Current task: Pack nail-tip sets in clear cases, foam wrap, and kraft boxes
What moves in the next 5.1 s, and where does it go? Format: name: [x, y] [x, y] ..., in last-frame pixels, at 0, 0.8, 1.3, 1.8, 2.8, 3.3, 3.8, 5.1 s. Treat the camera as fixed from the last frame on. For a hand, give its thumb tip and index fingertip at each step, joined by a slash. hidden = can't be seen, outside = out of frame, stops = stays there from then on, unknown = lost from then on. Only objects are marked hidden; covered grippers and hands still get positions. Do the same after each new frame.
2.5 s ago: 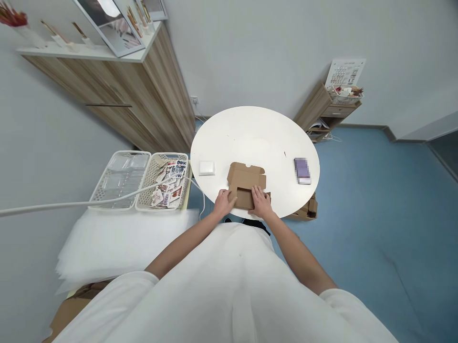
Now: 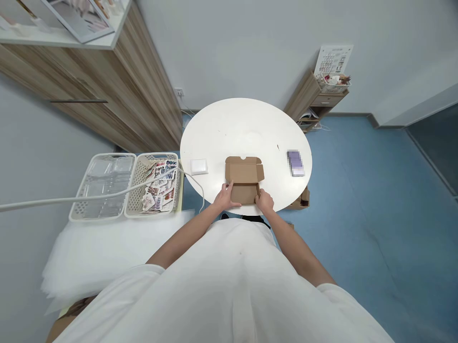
brown kraft mailer box: [244, 187] [255, 174] [259, 164] stops
white foam-wrapped case: [199, 167] [199, 167] [199, 167] [199, 167] [199, 166] [223, 163] [258, 169] [253, 172]
left hand: [242, 206]/[234, 181] [242, 183]/[239, 180] [247, 175]/[243, 171] [233, 185]/[228, 182] [195, 171]/[194, 168] [217, 169]/[216, 164] [260, 178]/[253, 170] [232, 157]/[230, 160]
right hand: [258, 196]/[258, 195] [269, 183]/[266, 182] [271, 177]/[268, 174] [270, 178]/[273, 170] [207, 169]/[209, 165] [230, 168]/[232, 161] [264, 176]/[262, 173] [275, 156]/[270, 159]

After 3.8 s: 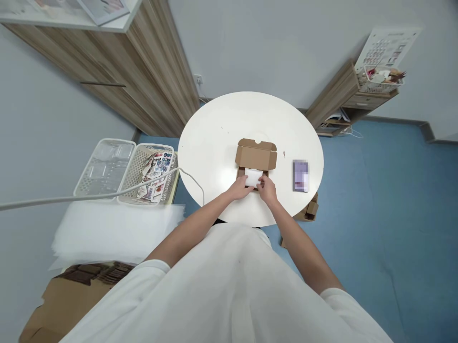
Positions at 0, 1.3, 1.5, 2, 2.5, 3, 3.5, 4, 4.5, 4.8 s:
brown kraft mailer box: [255, 168] [255, 168] [255, 168] [248, 172] [247, 182] [247, 183] stops
left hand: [253, 188]/[248, 177] [226, 161]/[226, 163] [225, 150]/[230, 156] [224, 152]/[233, 156] [232, 175]/[234, 176] [240, 193]/[238, 185] [235, 203]/[233, 186] [233, 181]/[231, 183] [230, 183]/[231, 175] [231, 184]/[232, 176]
right hand: [259, 186]/[258, 182] [275, 166]/[271, 168] [281, 153]/[270, 161] [277, 154]/[262, 160] [269, 177]/[261, 177] [255, 193]/[257, 187] [254, 205]/[260, 186] [265, 180]/[261, 178] stops

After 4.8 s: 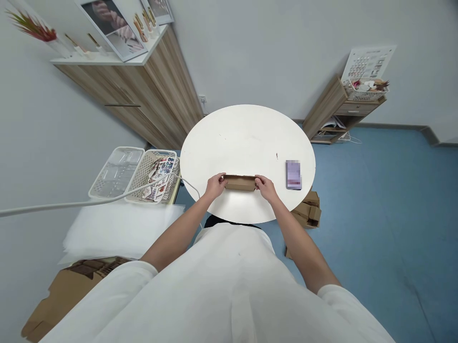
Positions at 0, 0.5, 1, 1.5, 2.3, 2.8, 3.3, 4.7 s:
brown kraft mailer box: [240, 183] [240, 184] [236, 186] [233, 195] [236, 196] [290, 208] [331, 215] hidden
left hand: [226, 182]/[227, 175] [226, 177]/[225, 175] [223, 186]/[223, 180] [221, 204]/[219, 191] [225, 196]/[223, 187] [282, 211]/[276, 193] unknown
right hand: [256, 179]/[254, 177] [259, 180]/[256, 177] [250, 189]/[251, 184] [242, 206]/[246, 200] [245, 199]/[253, 193] [303, 219]/[307, 215] [344, 227]/[353, 226] [228, 210]/[227, 206]

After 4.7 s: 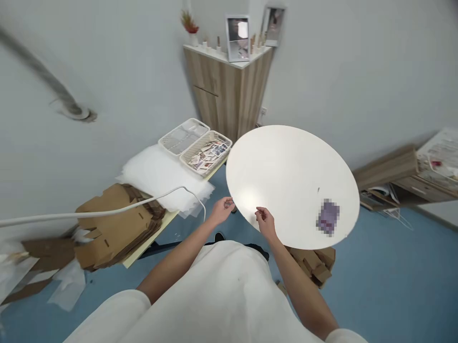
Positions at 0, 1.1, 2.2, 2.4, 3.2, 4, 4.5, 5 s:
card of brown nail tips: hidden [203, 159] [203, 159] [203, 154] [217, 175] [260, 183] [255, 181] [245, 175]
left hand: [234, 206]/[233, 201] [200, 166]/[201, 164] [201, 163]/[201, 154] [200, 159]/[197, 150] [215, 169]/[217, 172] [254, 178]/[254, 178] [252, 177]/[251, 178] [242, 173]/[241, 174]
right hand: [258, 213]/[256, 209] [204, 163]/[202, 160] [207, 158]/[206, 157] [207, 154]/[208, 153] [222, 173]/[226, 172] [266, 183]/[265, 182] [260, 178]/[262, 176] [244, 184]/[249, 177]

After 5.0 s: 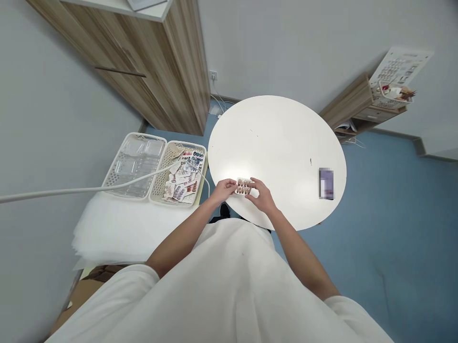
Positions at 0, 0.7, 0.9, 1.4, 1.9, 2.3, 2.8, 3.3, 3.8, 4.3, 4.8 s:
card of brown nail tips: [243, 187] [229, 184] [229, 183] [226, 175] [224, 171] stops
left hand: [239, 186]/[237, 185] [226, 191]/[224, 180] [226, 194]/[225, 184] [224, 190]/[224, 179] [223, 188]/[221, 176] [222, 187]/[221, 175] [222, 188]/[221, 177] [227, 203]/[226, 197] [233, 222]/[230, 218] [193, 252]/[190, 246] [156, 233]/[153, 226]
right hand: [246, 197]/[248, 186] [232, 191]/[232, 180] [233, 193]/[234, 182] [229, 192]/[228, 181] [226, 190]/[226, 177] [225, 190]/[226, 177] [225, 192]/[228, 178] [240, 203]/[239, 187] [245, 216]/[237, 206] [206, 234]/[200, 233] [168, 212]/[164, 205]

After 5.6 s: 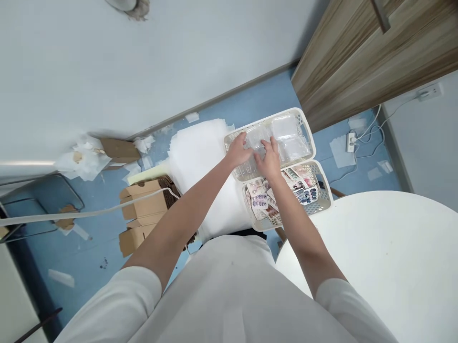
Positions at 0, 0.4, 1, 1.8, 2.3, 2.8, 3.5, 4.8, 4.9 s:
clear plastic hinged case: [254, 143] [251, 146] [260, 221] [315, 332] outside outside outside outside outside
left hand: [252, 150]/[249, 132] [251, 153]/[244, 133] [251, 227]/[249, 211] [303, 335]/[304, 319] outside outside/[340, 334] outside outside/[342, 340] outside/[334, 337]
right hand: [256, 154]/[261, 141] [253, 155]/[258, 144] [267, 237]/[281, 225] outside/[308, 333] outside outside outside outside outside

